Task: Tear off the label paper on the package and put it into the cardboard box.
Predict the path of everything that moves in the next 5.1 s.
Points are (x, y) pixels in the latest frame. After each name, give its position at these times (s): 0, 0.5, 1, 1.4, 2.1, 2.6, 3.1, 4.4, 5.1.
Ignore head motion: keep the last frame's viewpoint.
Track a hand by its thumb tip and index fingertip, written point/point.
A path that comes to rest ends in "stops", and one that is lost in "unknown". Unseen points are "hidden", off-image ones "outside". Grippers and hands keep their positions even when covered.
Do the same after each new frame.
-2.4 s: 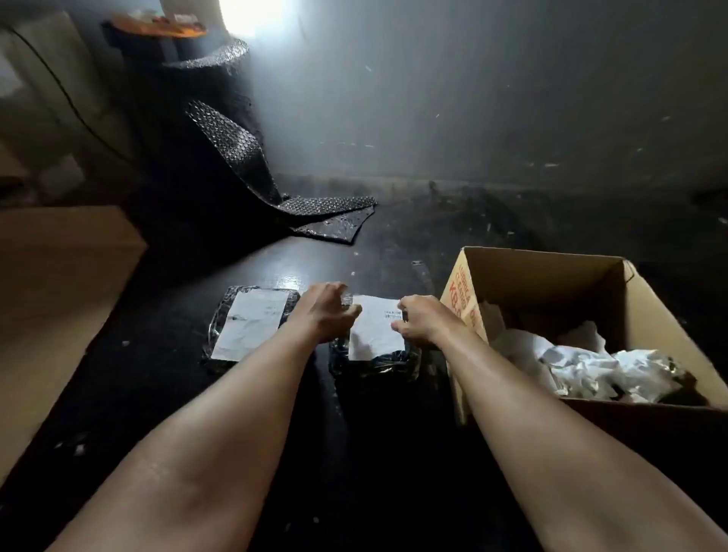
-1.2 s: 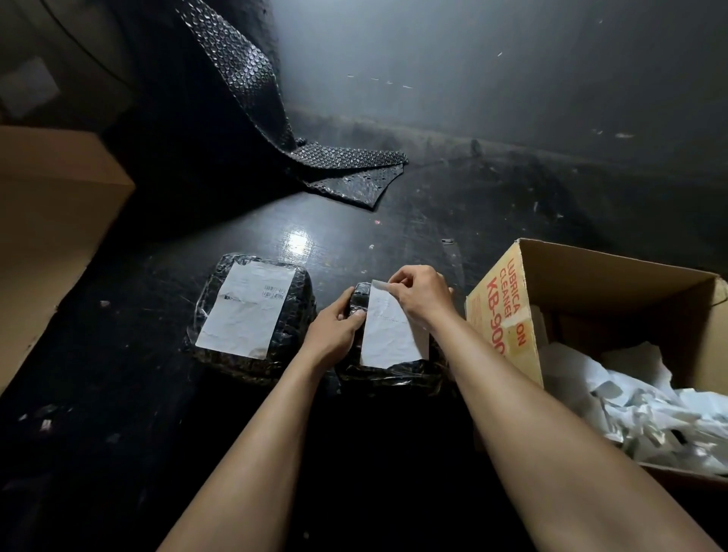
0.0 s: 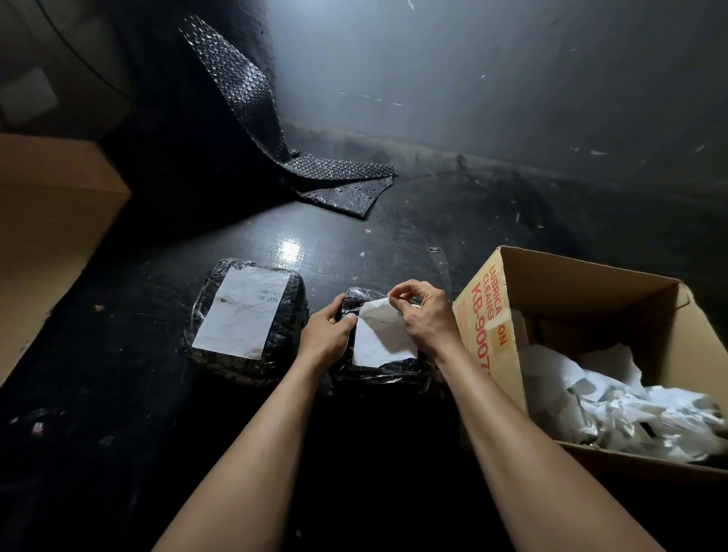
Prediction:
white paper label: (382, 335) (382, 340) (381, 343) (387, 341) (389, 342) (386, 347) (388, 351) (399, 354) (393, 357)
left hand: (357, 317)/(355, 293) (358, 318)/(356, 293) (355, 316)/(351, 293) (360, 315)/(350, 297) (362, 328)/(345, 304) (359, 325)/(345, 301) (358, 325)/(346, 301) (370, 334)/(343, 309) (359, 331)/(338, 308)
right hand: (389, 297)/(388, 299) (391, 310)/(387, 309) (396, 318)/(389, 317) (402, 312)/(398, 307) (396, 304)/(393, 300) (402, 319)/(395, 313) (405, 326)/(399, 320) (415, 324)/(413, 304) (418, 333)/(413, 321)

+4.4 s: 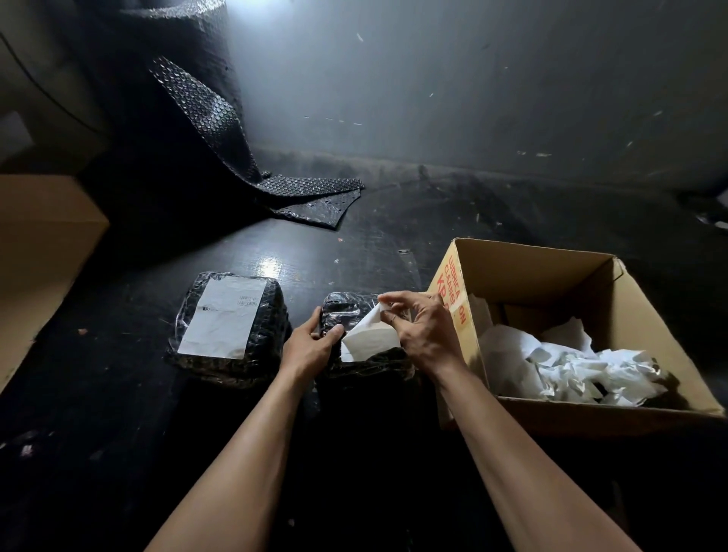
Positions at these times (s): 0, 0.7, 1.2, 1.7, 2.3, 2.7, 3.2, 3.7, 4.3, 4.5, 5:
white paper label: (370, 337) (364, 339) (369, 339) (378, 339) (399, 309) (399, 326) (494, 278) (557, 284) (515, 305) (518, 303) (517, 322)
left hand: (346, 326)/(320, 309) (335, 324)/(315, 307) (341, 322)/(322, 305) (342, 322)/(322, 306) (347, 323)/(323, 306) (344, 324)/(322, 313) (369, 309)/(348, 299) (489, 319)/(472, 286) (486, 319)/(478, 285) (485, 319)/(476, 286) (486, 318)/(471, 286)
right hand: (381, 309)/(379, 291) (383, 315)/(378, 305) (393, 315)/(388, 306) (398, 319)/(393, 310) (430, 283)/(431, 272) (424, 297)/(423, 276) (562, 248)/(561, 251) (607, 271)/(607, 272) (579, 285)/(579, 285) (587, 283)/(585, 283) (600, 283)/(589, 278)

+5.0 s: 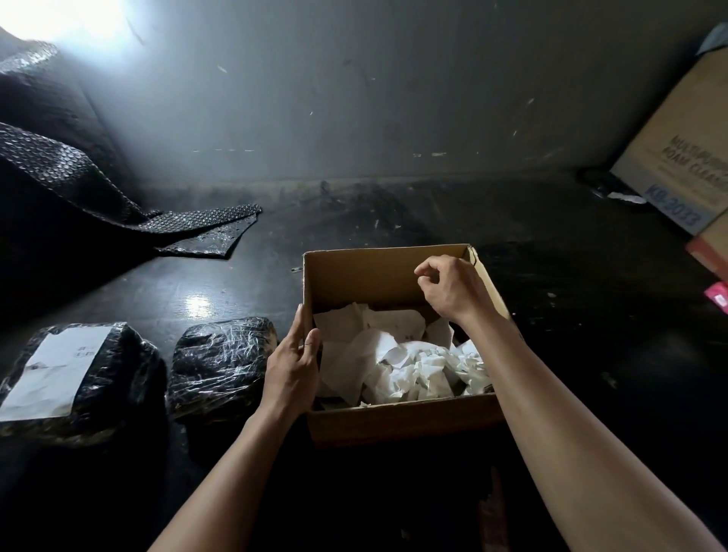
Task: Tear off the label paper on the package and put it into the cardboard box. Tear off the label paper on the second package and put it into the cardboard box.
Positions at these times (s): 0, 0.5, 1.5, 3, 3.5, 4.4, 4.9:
white paper label: (55, 372) (55, 372) (55, 372) (58, 378) (41, 379) (9, 379) (7, 377)
left hand: (315, 330)/(302, 299) (312, 339)/(301, 306) outside (34, 357)/(43, 337) (35, 355)/(41, 336) (23, 374)/(34, 359) (30, 372)/(36, 352)
right hand: (424, 277)/(418, 273) (372, 299)/(377, 284) (79, 354)/(107, 338) (73, 333)/(80, 332) (64, 336)/(52, 341) (35, 341)/(19, 336) (32, 340)/(30, 321)

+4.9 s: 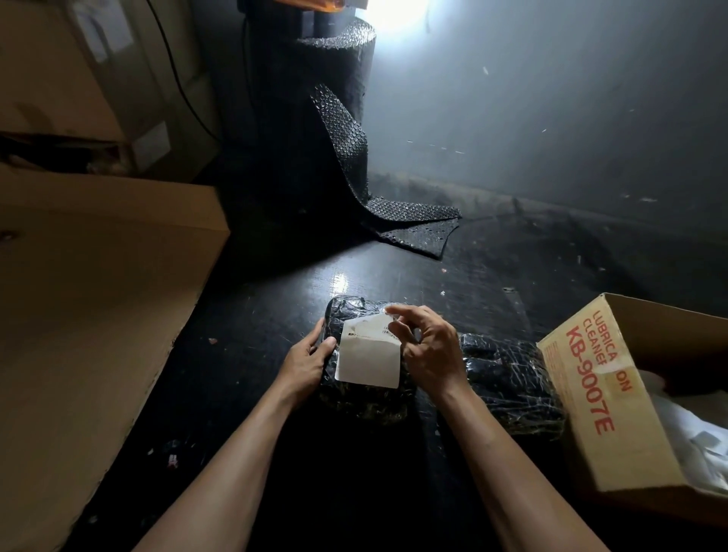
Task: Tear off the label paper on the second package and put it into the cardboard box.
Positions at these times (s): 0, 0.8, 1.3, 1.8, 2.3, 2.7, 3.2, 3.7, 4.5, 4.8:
white paper label: (370, 352) (368, 358) (370, 366) (377, 368) (405, 330) (393, 331) (448, 343) (629, 373) outside outside
left hand: (334, 339)/(325, 318) (339, 337)/(326, 319) (340, 337)/(326, 319) (340, 338)/(325, 321) (341, 337)/(326, 318) (340, 341)/(327, 319) (345, 335)/(336, 323) (483, 339)/(462, 311) (678, 420)/(676, 397) (665, 416)/(663, 377)
right hand: (391, 322)/(389, 302) (392, 330)/(389, 328) (394, 343)/(392, 338) (412, 345)/(406, 340) (451, 314)/(448, 305) (431, 307)/(429, 300) (482, 321)/(486, 316) (665, 339)/(667, 338) outside outside

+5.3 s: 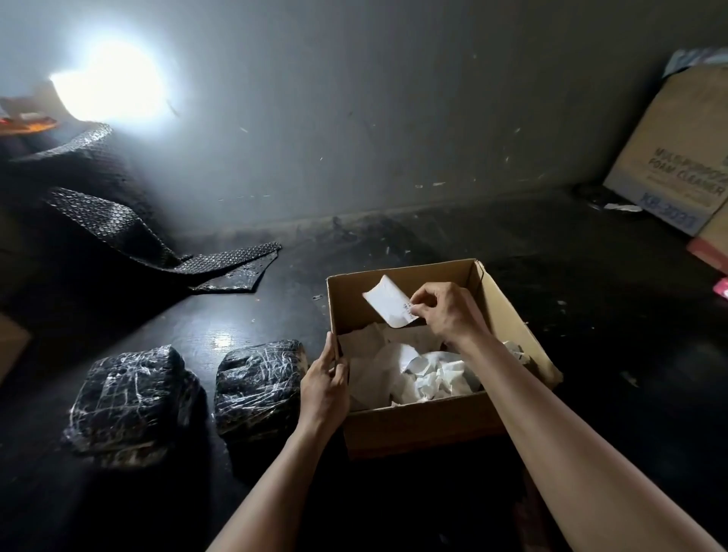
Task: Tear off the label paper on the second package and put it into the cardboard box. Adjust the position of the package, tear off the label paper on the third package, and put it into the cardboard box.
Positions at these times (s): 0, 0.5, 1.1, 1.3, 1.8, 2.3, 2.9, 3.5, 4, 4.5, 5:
white paper label: (391, 302) (398, 330) (401, 339) (399, 341) (370, 389) (370, 389) hidden hidden hidden hidden hidden
black plastic-wrapped package: (259, 385) (259, 385) (259, 385) (259, 385) (259, 385) (259, 385) (259, 385) (259, 385) (259, 385) (255, 421) (266, 522)
left hand: (343, 358)/(336, 324) (343, 356)/(335, 325) (342, 358)/(334, 328) (342, 361)/(333, 328) (343, 357)/(332, 328) (346, 351)/(333, 324) (262, 464)/(265, 456) (225, 538)/(203, 490) (221, 541)/(198, 497) (203, 549)/(189, 506) outside/(185, 511)
right hand: (410, 307)/(412, 306) (407, 315)/(413, 314) (408, 318)/(405, 321) (407, 318)/(407, 320) (402, 308)/(406, 311) (401, 318)/(403, 314) (286, 368)/(299, 352) (266, 390)/(307, 362) (258, 399)/(304, 369) (249, 450)/(297, 407) outside/(305, 504)

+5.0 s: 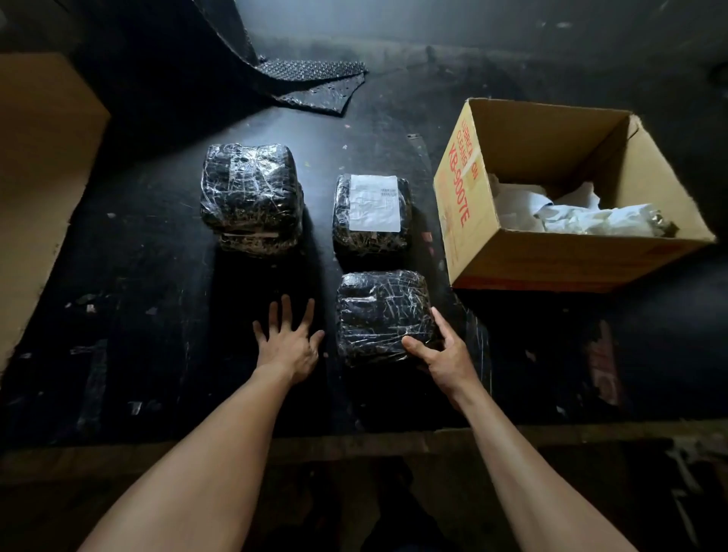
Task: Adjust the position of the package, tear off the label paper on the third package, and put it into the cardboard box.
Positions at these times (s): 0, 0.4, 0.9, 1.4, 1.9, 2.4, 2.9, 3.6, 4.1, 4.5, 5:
left hand: (320, 330)/(308, 298) (323, 327)/(310, 295) (334, 277)/(326, 262) (344, 214)/(331, 197) (350, 191)/(336, 181) (350, 193)/(338, 184) (350, 198)/(339, 185) stops
right hand: (400, 339)/(428, 307) (399, 341)/(432, 309) (403, 283)/(419, 262) (385, 209)/(390, 195) (388, 186)/(380, 183) (374, 174)/(372, 177) (376, 171)/(373, 174) (375, 173)/(373, 176) (375, 176)/(373, 178) (378, 180)/(375, 181) (384, 182)/(379, 181)

